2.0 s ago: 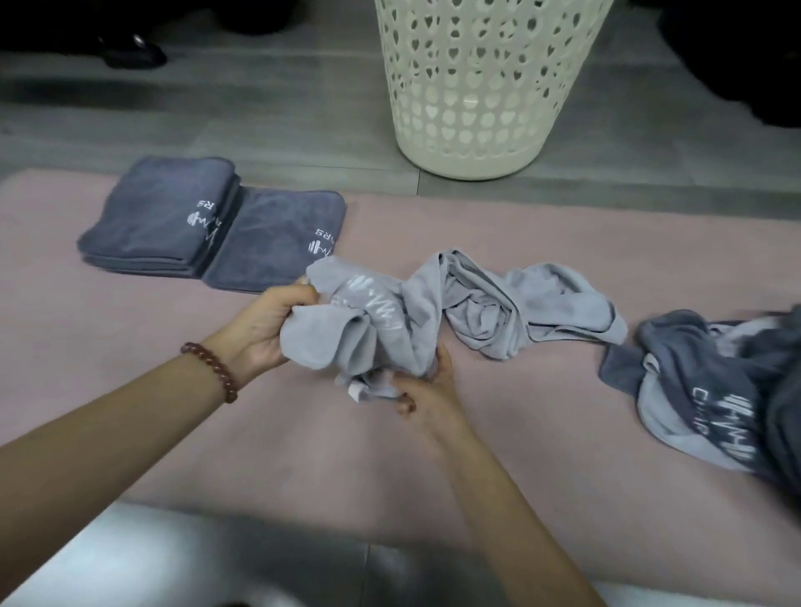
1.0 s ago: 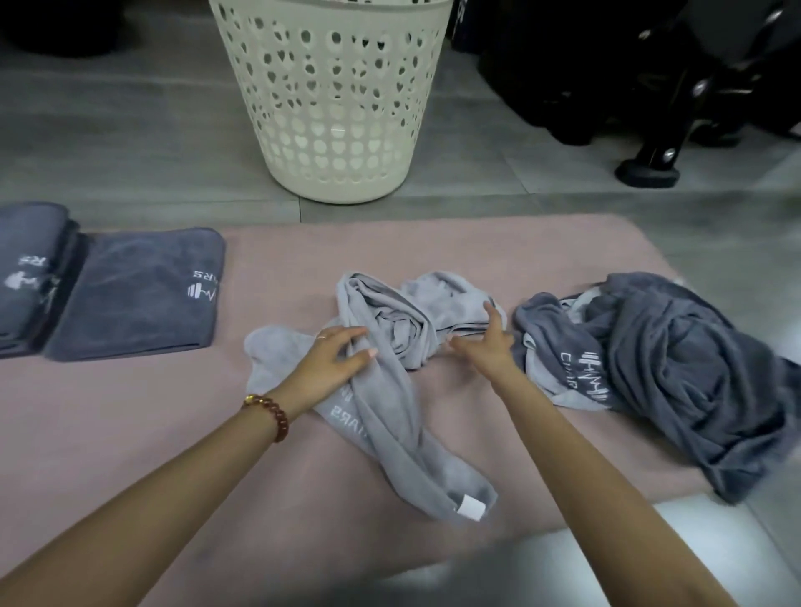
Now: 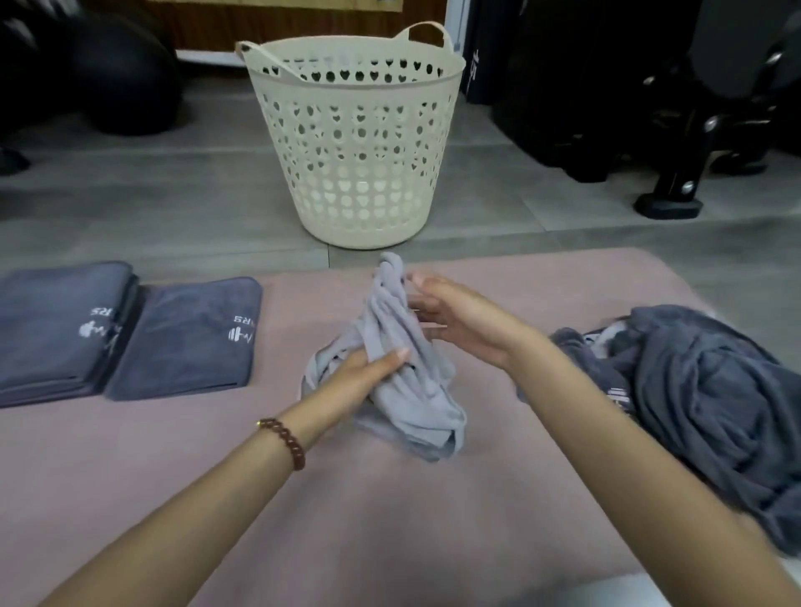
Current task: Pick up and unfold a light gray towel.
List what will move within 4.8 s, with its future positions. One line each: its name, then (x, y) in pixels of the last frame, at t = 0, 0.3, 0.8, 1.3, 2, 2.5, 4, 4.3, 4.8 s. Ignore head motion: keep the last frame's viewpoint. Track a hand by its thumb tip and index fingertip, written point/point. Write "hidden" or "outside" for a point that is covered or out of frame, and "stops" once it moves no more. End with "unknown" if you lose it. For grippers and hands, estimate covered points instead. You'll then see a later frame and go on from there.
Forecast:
light gray towel: (394, 363) (372, 387) (398, 378) (398, 401) (414, 380) (358, 376) (389, 432) (362, 378) (380, 196)
left hand: (410, 351)/(419, 342) (352, 368)/(368, 357) (298, 376)/(298, 359) (378, 457)/(314, 415) (312, 380)/(311, 373) (205, 324)/(211, 322) (424, 366)/(433, 303) (375, 264)/(363, 254) outside
right hand: (409, 282)/(394, 286) (388, 433)/(393, 392) (507, 343)/(498, 347) (464, 355)/(465, 320) (534, 341)/(531, 333) (498, 324)/(489, 347) (416, 308)/(406, 305) (390, 446)/(386, 409) (592, 78)/(575, 71)

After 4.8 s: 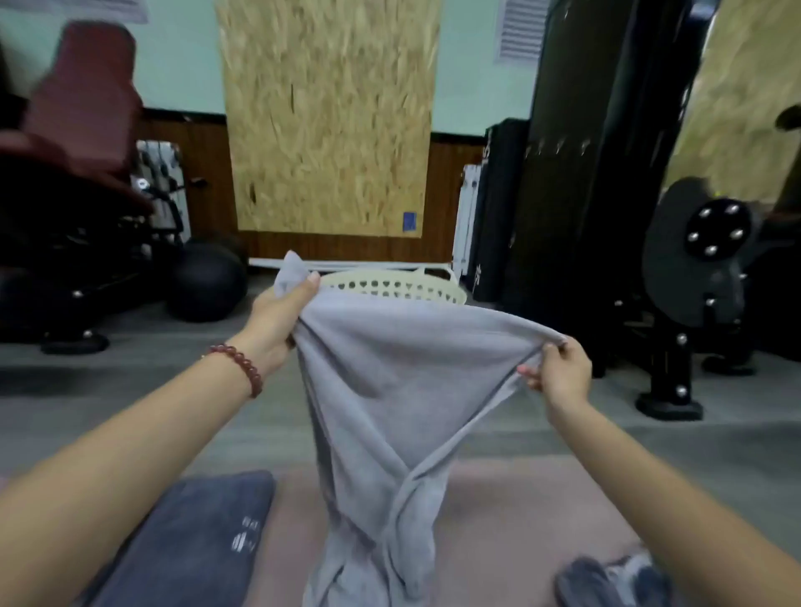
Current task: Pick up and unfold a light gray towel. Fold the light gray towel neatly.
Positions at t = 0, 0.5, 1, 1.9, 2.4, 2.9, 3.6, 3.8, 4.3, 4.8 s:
light gray towel: (394, 432) (463, 186) (484, 95) (422, 265) (403, 581) outside (398, 596) (399, 599) outside outside
left hand: (317, 270)/(311, 280) outside outside (281, 63)/(299, 82) unknown
right hand: (551, 348)/(538, 344) outside outside (650, 79)/(621, 87) outside outside outside outside outside outside

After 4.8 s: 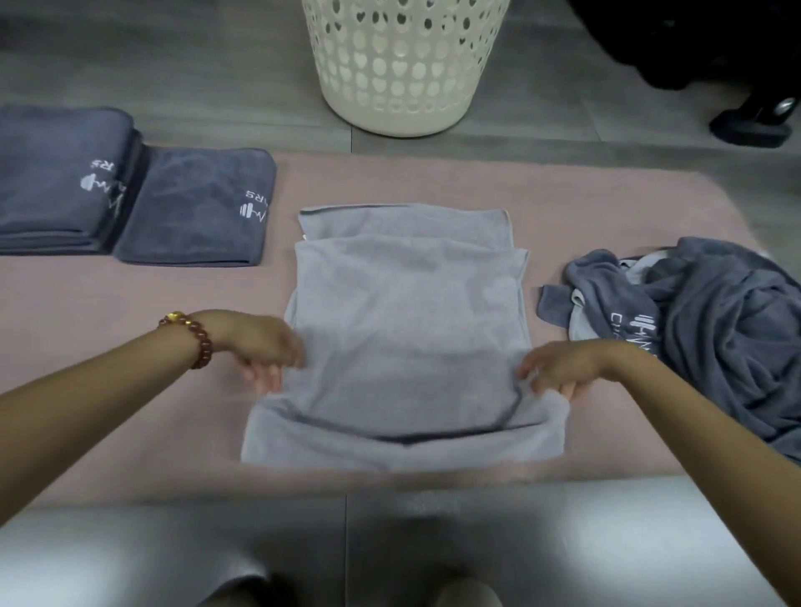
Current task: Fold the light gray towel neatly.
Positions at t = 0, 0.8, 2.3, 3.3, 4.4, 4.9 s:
light gray towel: (408, 338) (413, 344) (402, 317) outside (462, 229) (464, 208)
left hand: (295, 366)/(293, 376) (288, 224)/(287, 231) (315, 192)/(319, 199) outside outside outside
right hand: (530, 397)/(524, 391) (561, 236)/(557, 248) (501, 214)/(496, 218) outside (706, 24)/(686, 20) (731, 31)/outside

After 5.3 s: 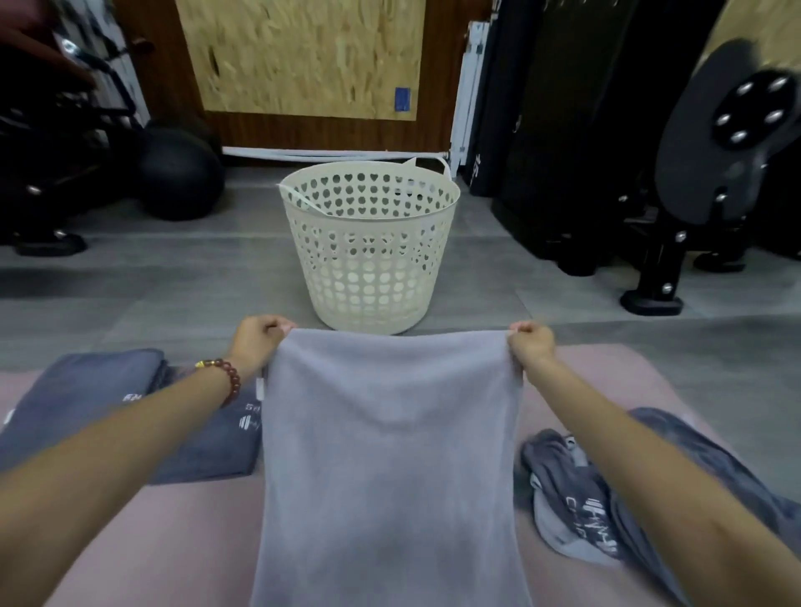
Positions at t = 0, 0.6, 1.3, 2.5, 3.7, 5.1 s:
light gray towel: (392, 473) (390, 449) (388, 468) (382, 495) stops
left hand: (281, 329)/(292, 328) (315, 357)/(317, 355) (355, 390)/(351, 370) (278, 596)/(268, 576) (340, 600)/(353, 557) (260, 561)/(269, 564)
right hand: (514, 339)/(503, 330) (473, 357)/(471, 351) (404, 384)/(411, 365) (525, 551)/(529, 549) (376, 606)/(374, 551) (524, 567)/(510, 554)

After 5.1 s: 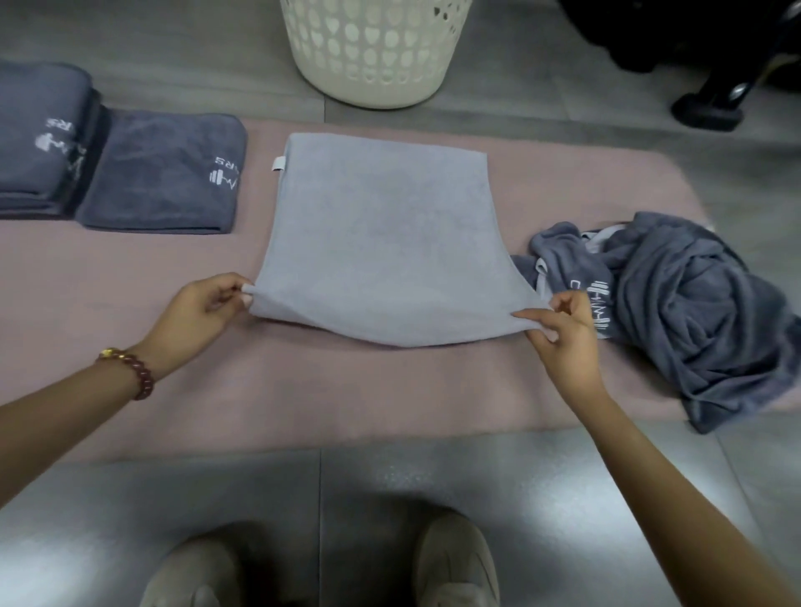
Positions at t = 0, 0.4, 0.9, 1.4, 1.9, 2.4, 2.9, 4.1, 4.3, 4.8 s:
light gray towel: (388, 240) (378, 264) (381, 294) (385, 274) (384, 271) (381, 269) (385, 273) (383, 267) (383, 265) (391, 284)
left hand: (248, 299)/(259, 299) (239, 332)/(242, 334) (233, 287)/(252, 283) (276, 205)/(273, 217) (276, 191)/(271, 201) (279, 195)/(264, 184) (315, 219)/(308, 196) (270, 313)/(254, 285) (270, 303)/(255, 287) (268, 322)/(246, 330)
right hand: (526, 325)/(515, 311) (513, 364)/(525, 365) (518, 294)/(504, 294) (486, 222)/(489, 241) (493, 215)/(495, 227) (478, 217)/(495, 210) (460, 236)/(478, 217) (486, 314)/(493, 321) (496, 303)/(500, 310) (530, 329)/(537, 308)

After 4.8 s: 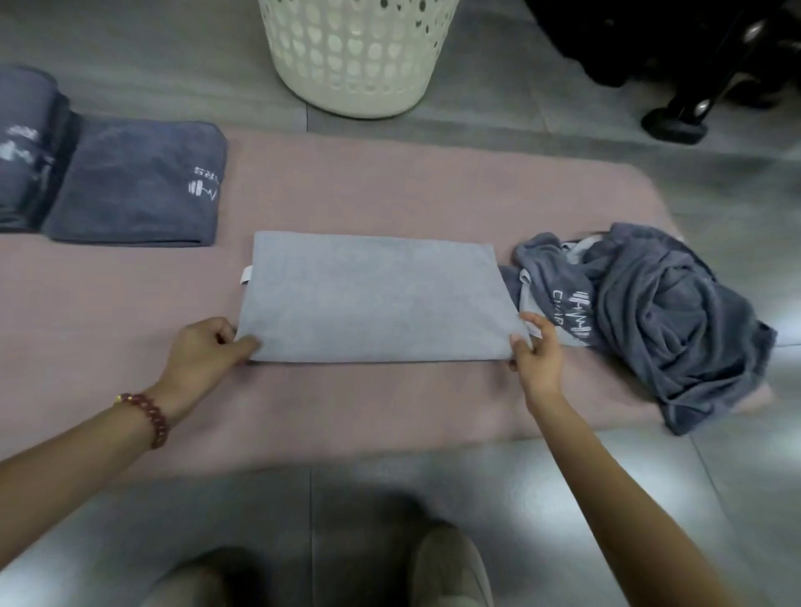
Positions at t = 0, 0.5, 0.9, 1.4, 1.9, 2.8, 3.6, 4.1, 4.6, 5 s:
light gray towel: (379, 299) (345, 313) (316, 313) (311, 314) (321, 316) (317, 314) (239, 197) (148, 166) (134, 166) (139, 163)
left hand: (254, 340)/(232, 350) (241, 346)/(246, 333) (265, 302)/(255, 292) (266, 321)/(252, 300) (267, 277)/(255, 256) (280, 352)/(249, 309) (180, 224)/(178, 189) (81, 195)/(57, 157) (59, 199)/(40, 176) (116, 219)/(94, 187)
right hand: (516, 341)/(523, 320) (433, 311)/(422, 282) (261, 400)/(249, 352) (325, 347)/(336, 299) (319, 291)/(333, 245) (361, 326)/(366, 285) (280, 217)/(277, 160) (185, 185)/(187, 151) (175, 180)/(181, 147) (160, 250)/(148, 216)

